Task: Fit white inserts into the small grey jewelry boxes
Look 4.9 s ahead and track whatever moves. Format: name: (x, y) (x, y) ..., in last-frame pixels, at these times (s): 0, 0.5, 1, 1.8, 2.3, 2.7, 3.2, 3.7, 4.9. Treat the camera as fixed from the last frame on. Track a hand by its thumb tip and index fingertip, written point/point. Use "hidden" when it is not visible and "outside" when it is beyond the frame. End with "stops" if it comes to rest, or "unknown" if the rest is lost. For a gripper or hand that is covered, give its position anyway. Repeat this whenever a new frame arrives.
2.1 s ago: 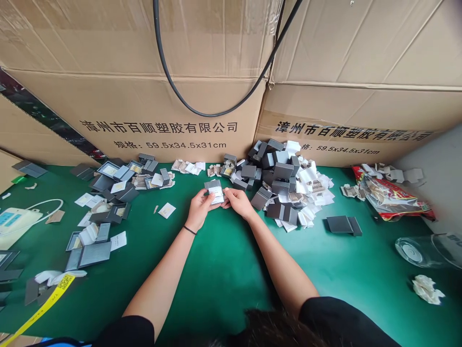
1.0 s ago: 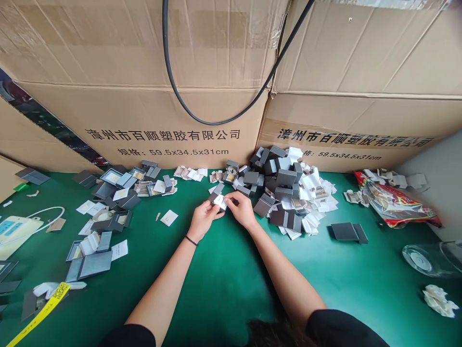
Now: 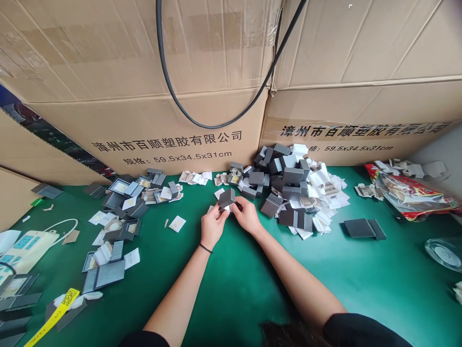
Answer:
grey jewelry box with white lining: (227, 200) (226, 200) (225, 205) (226, 207) (229, 208) (228, 208) (225, 205) (223, 213) (227, 209)
right hand: (232, 205)/(229, 203) (231, 206)/(231, 206) (230, 208)/(230, 211) (227, 212)/(233, 212) (229, 211)/(232, 211) (229, 212)/(233, 212) (226, 209)/(231, 212) (227, 216)/(235, 221) (227, 206)/(230, 206)

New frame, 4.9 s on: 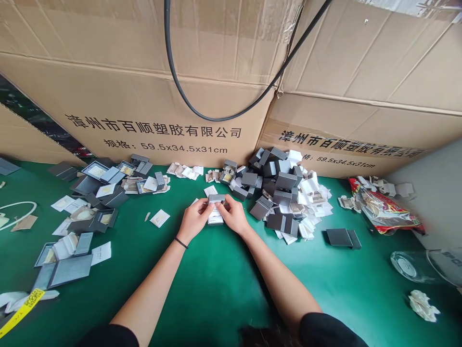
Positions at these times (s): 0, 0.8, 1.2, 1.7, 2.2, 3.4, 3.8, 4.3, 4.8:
left hand: (214, 206)/(213, 202) (214, 207)/(216, 203) (212, 204)/(213, 210) (213, 205)/(211, 213) (214, 207)/(215, 211) (221, 217)/(217, 200) (221, 218)/(218, 199) (217, 210)/(218, 198) (220, 214)/(212, 189)
right hand: (217, 204)/(220, 205) (219, 202)/(226, 209) (217, 205)/(220, 198) (217, 206)/(222, 206) (221, 203)/(223, 207) (225, 199)/(227, 199) (227, 199)/(231, 198) (226, 198)/(229, 196) (221, 202)/(219, 196)

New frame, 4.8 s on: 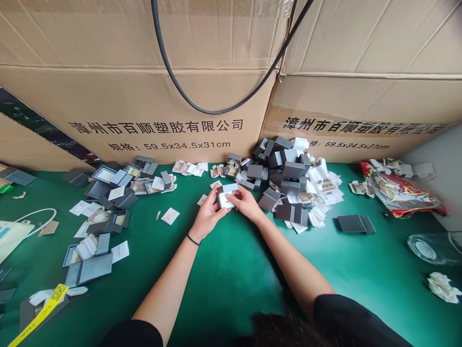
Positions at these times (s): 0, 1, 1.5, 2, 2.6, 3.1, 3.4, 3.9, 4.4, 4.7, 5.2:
grey jewelry box with white lining: (227, 195) (222, 198) (226, 200) (230, 201) (227, 203) (221, 193) (237, 187) (311, 137) (288, 150) stops
left hand: (227, 209)/(218, 184) (223, 201)/(222, 200) (216, 199)/(222, 188) (225, 209)/(227, 196) (224, 210)/(233, 200) (220, 203)/(223, 192) (238, 199)/(241, 187) (306, 148)/(316, 140) (250, 203)/(258, 195) (173, 220)/(182, 215) (161, 195)/(142, 170)
right hand: (227, 197)/(226, 191) (224, 200)/(224, 199) (226, 197)/(224, 198) (227, 200)/(230, 197) (228, 203)/(227, 201) (225, 202)/(220, 185) (242, 197)/(230, 183) (328, 152)/(327, 146) (301, 175)/(284, 179) (223, 193)/(230, 201) (222, 201)/(229, 207)

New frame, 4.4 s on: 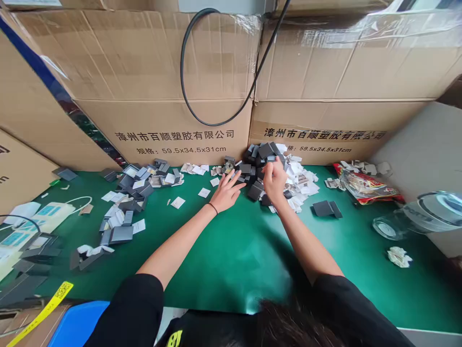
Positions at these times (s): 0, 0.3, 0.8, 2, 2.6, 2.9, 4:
open grey jewelry box: hidden (161, 168) (161, 168) (207, 184) (203, 189) (206, 187) (202, 188)
square white card insert: (204, 193) (204, 193) (204, 193) (214, 192) (215, 193) (216, 191) (210, 194)
left hand: (239, 190)/(246, 185) (180, 203)/(187, 201) (171, 189)/(159, 169) (208, 199)/(208, 190) (208, 197)/(198, 187) (209, 198)/(207, 188) (208, 197)/(200, 185)
right hand: (272, 165)/(266, 172) (219, 185)/(226, 194) (219, 192)/(225, 201) (216, 191)/(221, 200) (216, 193)/(220, 195) (217, 190)/(220, 194) (215, 197)/(216, 197)

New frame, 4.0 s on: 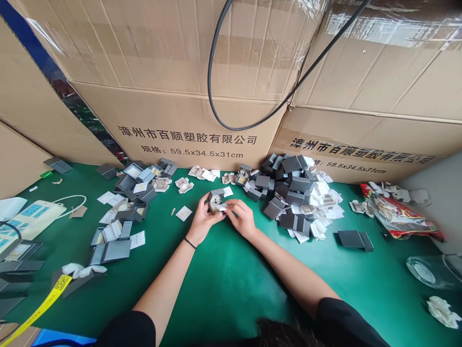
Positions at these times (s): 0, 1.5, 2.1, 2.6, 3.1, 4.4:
open grey jewelry box: (216, 201) (208, 199) (216, 206) (215, 204) (209, 202) (218, 211)
left hand: (221, 212)/(211, 194) (204, 204)/(203, 188) (213, 207)/(214, 191) (212, 206)/(211, 192) (214, 207)/(205, 190) (221, 216)/(227, 203)
right hand: (228, 211)/(228, 210) (231, 208)/(229, 197) (222, 217)/(219, 210) (221, 217)/(217, 211) (224, 217)/(220, 210) (225, 208)/(218, 203)

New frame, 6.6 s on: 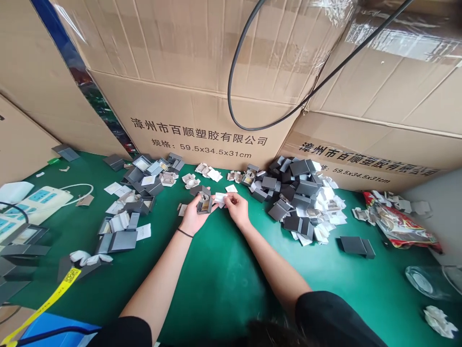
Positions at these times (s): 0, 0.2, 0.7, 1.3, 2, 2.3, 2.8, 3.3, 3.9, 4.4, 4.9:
open grey jewelry box: (204, 202) (205, 204) (205, 202) (205, 200) (217, 200) (218, 201) (212, 197) stops
folded white paper insert: (220, 200) (222, 199) (220, 200) (220, 199) (217, 195) (217, 195) (212, 193) (216, 192) (216, 194) stops
left hand: (202, 194)/(208, 188) (201, 195)/(209, 190) (204, 196)/(210, 190) (202, 195)/(209, 193) (212, 195)/(218, 193) (210, 194)/(214, 192) (205, 192)/(212, 189) (212, 195)/(215, 190) (217, 202)/(216, 190) (219, 202)/(216, 195) (218, 203)/(215, 194)
right hand: (226, 196)/(225, 197) (226, 197)/(226, 195) (224, 200)/(223, 198) (223, 199)/(222, 198) (218, 202)/(215, 200) (218, 204)/(215, 200) (214, 210)/(214, 204) (215, 210)/(216, 203) (213, 211)/(215, 203) (219, 207)/(215, 200) (216, 206)/(215, 199)

